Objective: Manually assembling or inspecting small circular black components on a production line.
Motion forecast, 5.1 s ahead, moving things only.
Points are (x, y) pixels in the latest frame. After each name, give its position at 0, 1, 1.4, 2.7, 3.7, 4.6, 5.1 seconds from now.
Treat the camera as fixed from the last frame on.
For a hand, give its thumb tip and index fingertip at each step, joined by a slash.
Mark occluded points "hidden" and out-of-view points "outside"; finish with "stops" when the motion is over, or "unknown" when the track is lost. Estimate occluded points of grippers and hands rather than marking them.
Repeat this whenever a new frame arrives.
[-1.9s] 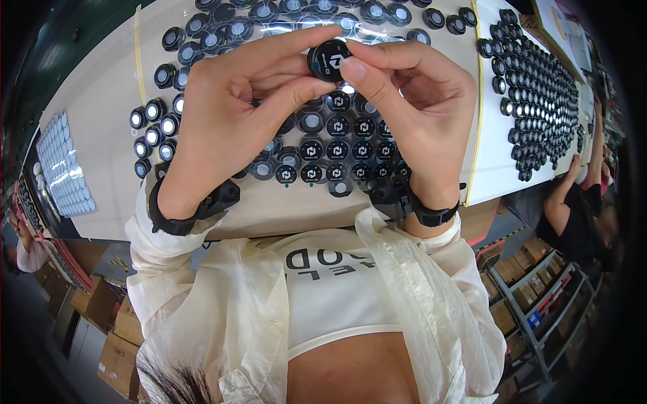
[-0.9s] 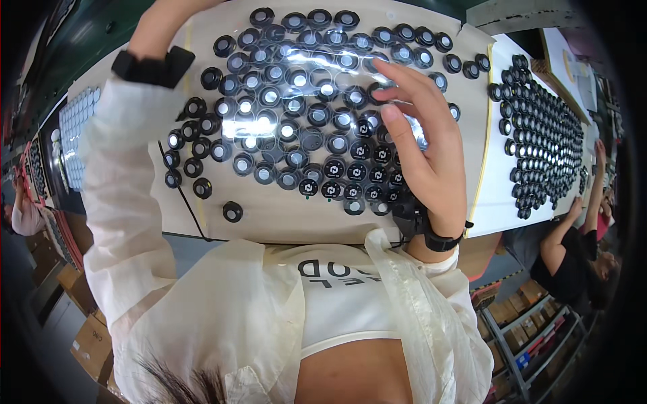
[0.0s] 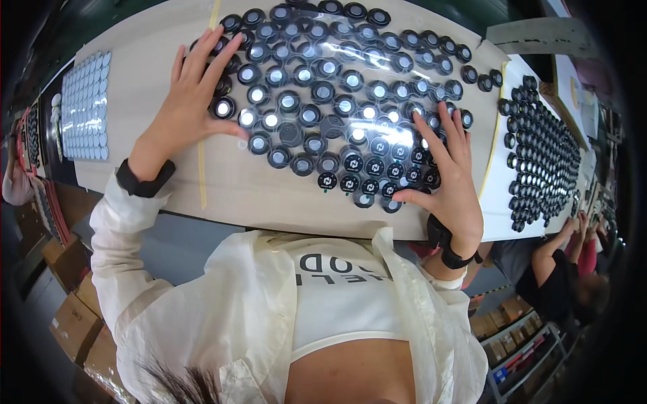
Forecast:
clear plastic sticker sheet: (342, 117) (335, 98) (324, 93) stops
round black logo sticker: hidden (362, 96) (364, 96) (382, 77) (378, 76) hidden hidden
left hand: (247, 137)/(240, 39) outside (349, 62)/(372, 46) (350, 92)/(371, 50) (354, 89)/(371, 51) outside (200, 30)/outside
right hand: (398, 197)/(418, 117) (384, 171)/(401, 90) (373, 100)/(376, 85) (396, 84)/(400, 75) (392, 84)/(393, 65) (381, 90)/(385, 59) (398, 144)/(400, 123)

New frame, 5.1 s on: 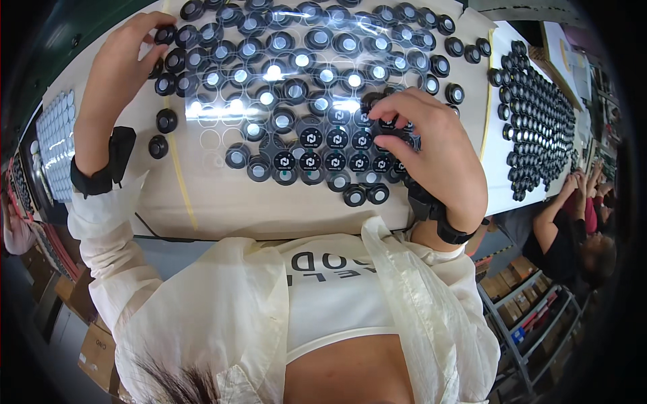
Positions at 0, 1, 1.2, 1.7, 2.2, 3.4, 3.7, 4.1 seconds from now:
round black cap: (165, 35) (354, 82) (349, 55) (339, 74) (350, 80) hidden hidden hidden
round black logo sticker: (387, 121) (366, 130) (379, 121) (359, 83) (353, 81) hidden hidden hidden
left hand: (157, 47)/(171, 12) (339, 95)/(364, 62) (331, 53)/(362, 40) (331, 93)/(349, 55) (328, 105)/(346, 49) outside (148, 9)/outside (142, 80)/(153, 42)
right hand: (385, 137)/(384, 115) (381, 138)/(383, 128) (389, 129)/(398, 116) (377, 93)/(380, 70) (372, 91)/(372, 75) (342, 98)/(345, 47) (372, 106)/(371, 65) (355, 134)/(355, 114)

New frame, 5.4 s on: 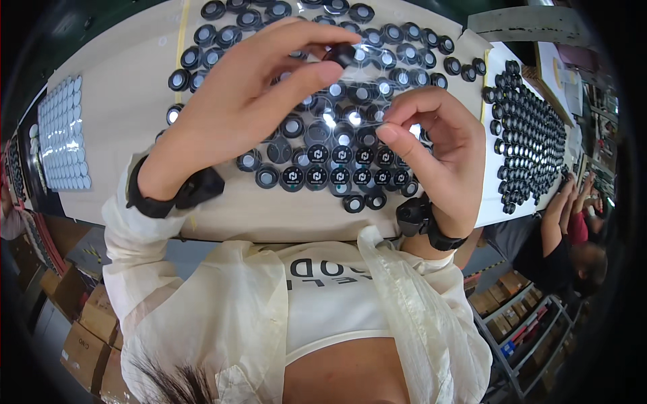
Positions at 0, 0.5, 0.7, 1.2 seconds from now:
round black cap: (340, 57) (345, 84) (346, 92) (351, 95)
round black logo sticker: (370, 124) (376, 94) (368, 96) (357, 96)
left hand: (330, 72)/(351, 43) (333, 100)/(353, 60) (332, 119)/(348, 67) unknown
right hand: (381, 130)/(391, 119) (387, 101)/(392, 83) (381, 104)/(383, 85) (367, 104)/(370, 89)

